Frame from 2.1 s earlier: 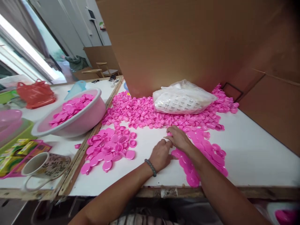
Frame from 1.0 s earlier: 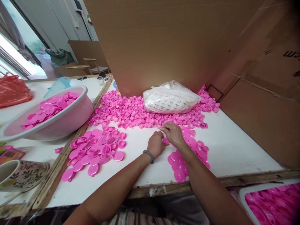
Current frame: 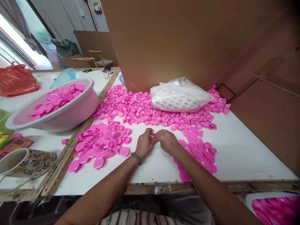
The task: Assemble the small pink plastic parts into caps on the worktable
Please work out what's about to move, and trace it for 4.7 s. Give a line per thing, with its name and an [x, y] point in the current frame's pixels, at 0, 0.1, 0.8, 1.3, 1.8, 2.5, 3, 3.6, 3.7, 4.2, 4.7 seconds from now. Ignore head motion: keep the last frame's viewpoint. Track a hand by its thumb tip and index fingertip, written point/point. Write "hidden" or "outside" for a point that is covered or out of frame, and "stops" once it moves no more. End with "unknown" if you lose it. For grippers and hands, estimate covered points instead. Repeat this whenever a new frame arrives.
pink plastic cap disc: [153, 136] [153, 137] [155, 140] [155, 140] [156, 141] [122, 125] hidden hidden hidden hidden hidden
pink plastic cap disc: hidden hidden hidden hidden hidden hidden [165, 143] [159, 140] [159, 140] [155, 138] [157, 139]
left hand: [158, 141]/[155, 133] [157, 141]/[155, 133] [157, 137]/[151, 136] [157, 136]/[151, 137] [157, 141]/[152, 137] [125, 124]/[123, 123] [140, 130]/[135, 125] [161, 140]/[160, 139] [162, 143]/[160, 138] [158, 141]/[156, 133] [159, 142]/[157, 136]
right hand: [162, 139]/[158, 141] [162, 139]/[157, 141] [155, 141]/[154, 139] [153, 142]/[153, 137] [156, 145]/[154, 141] [179, 130]/[185, 137] [171, 128]/[173, 131] [166, 132]/[168, 137] [166, 133]/[167, 137] [162, 139]/[160, 143] [159, 135]/[157, 136]

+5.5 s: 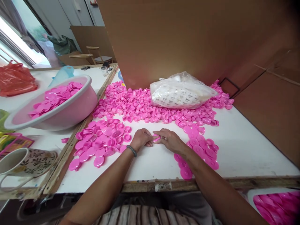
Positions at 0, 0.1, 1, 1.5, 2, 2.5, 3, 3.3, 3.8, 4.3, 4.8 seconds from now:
pink plastic cap disc: hidden hidden hidden [164, 142] [160, 142] [153, 135] [151, 134] [151, 134] [153, 136] stops
left hand: [159, 136]/[151, 135] [159, 136]/[151, 135] [158, 140]/[153, 136] [95, 122]/[91, 123] [161, 142]/[156, 136] [154, 138]/[151, 133] [154, 137]/[152, 131] [153, 137]/[152, 130] [154, 133]/[148, 132] [154, 132]/[148, 133] [154, 135]/[148, 133]
right hand: [155, 140]/[154, 137] [155, 141]/[156, 137] [158, 145]/[157, 137] [160, 147]/[162, 144] [160, 121]/[159, 124] [162, 130]/[162, 134] [158, 135]/[156, 139] [158, 134]/[155, 138] [154, 137]/[151, 134] [152, 138]/[151, 133] [153, 138]/[153, 136]

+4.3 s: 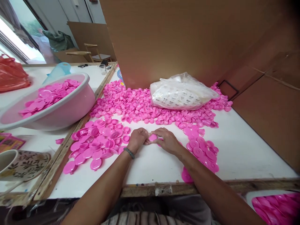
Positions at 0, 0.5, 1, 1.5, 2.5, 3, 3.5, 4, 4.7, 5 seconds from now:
pink plastic cap disc: [153, 137] [154, 137] [134, 127] hidden hidden hidden hidden hidden hidden hidden
pink plastic cap disc: [163, 144] [163, 144] [163, 144] [163, 142] [153, 139] [156, 140] [154, 138] [155, 140] [144, 133] hidden
left hand: [154, 134]/[149, 135] [154, 137]/[149, 134] [135, 126]/[133, 125] [166, 143]/[164, 139] [155, 142]/[154, 133] [157, 139]/[153, 136] [157, 139]/[150, 138] [157, 140]/[150, 137] [144, 129]/[139, 128] [146, 126]/[143, 121]
right hand: [152, 140]/[152, 135] [153, 140]/[154, 138] [175, 123]/[179, 125] [176, 123]/[181, 126] [160, 139]/[158, 144] [159, 133]/[156, 129] [155, 142]/[153, 140] [153, 144]/[154, 139] [168, 129]/[169, 128] [181, 128]/[182, 130]

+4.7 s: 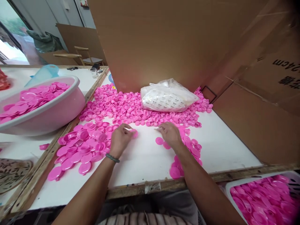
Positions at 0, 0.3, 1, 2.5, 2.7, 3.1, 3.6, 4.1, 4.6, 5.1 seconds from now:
pink plastic cap disc: [159, 141] [159, 141] [157, 136] [148, 139] [147, 139] [149, 141] [150, 142] hidden hidden hidden
pink plastic cap disc: [167, 145] [167, 145] [167, 145] [167, 145] [167, 145] [167, 145] [167, 145] [166, 150] [165, 149] [160, 143]
left hand: [134, 131]/[129, 130] [136, 127]/[132, 123] [155, 139]/[156, 134] [150, 135]/[143, 136] [150, 135]/[144, 137] [151, 139]/[145, 137] [152, 139]/[146, 137] [99, 121]/[92, 119] [168, 152]/[162, 146] [164, 149]/[163, 140]
right hand: [157, 130]/[158, 129] [169, 129]/[170, 130] [164, 137]/[164, 141] [147, 142]/[147, 138] [147, 143]/[146, 138] [148, 144]/[148, 140] [155, 137]/[155, 135] [162, 148]/[165, 144] [161, 127]/[158, 125] [161, 122]/[160, 118]

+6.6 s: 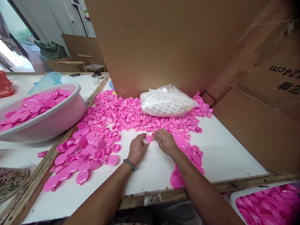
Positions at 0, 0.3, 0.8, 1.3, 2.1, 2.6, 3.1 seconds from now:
pink plastic cap disc: [150, 139] [151, 138] [152, 137] [149, 139] [151, 148] [150, 146] [148, 148]
left hand: [147, 143]/[147, 135] [148, 143]/[149, 136] [149, 143]/[150, 135] [150, 143]/[150, 135] [152, 143]/[146, 142] [153, 144]/[145, 142] [152, 147]/[145, 144]
right hand: [154, 137]/[154, 141] [153, 139]/[152, 143] [156, 137]/[155, 142] [154, 139]/[152, 141] [149, 146]/[150, 149] [149, 148]/[150, 147] unknown

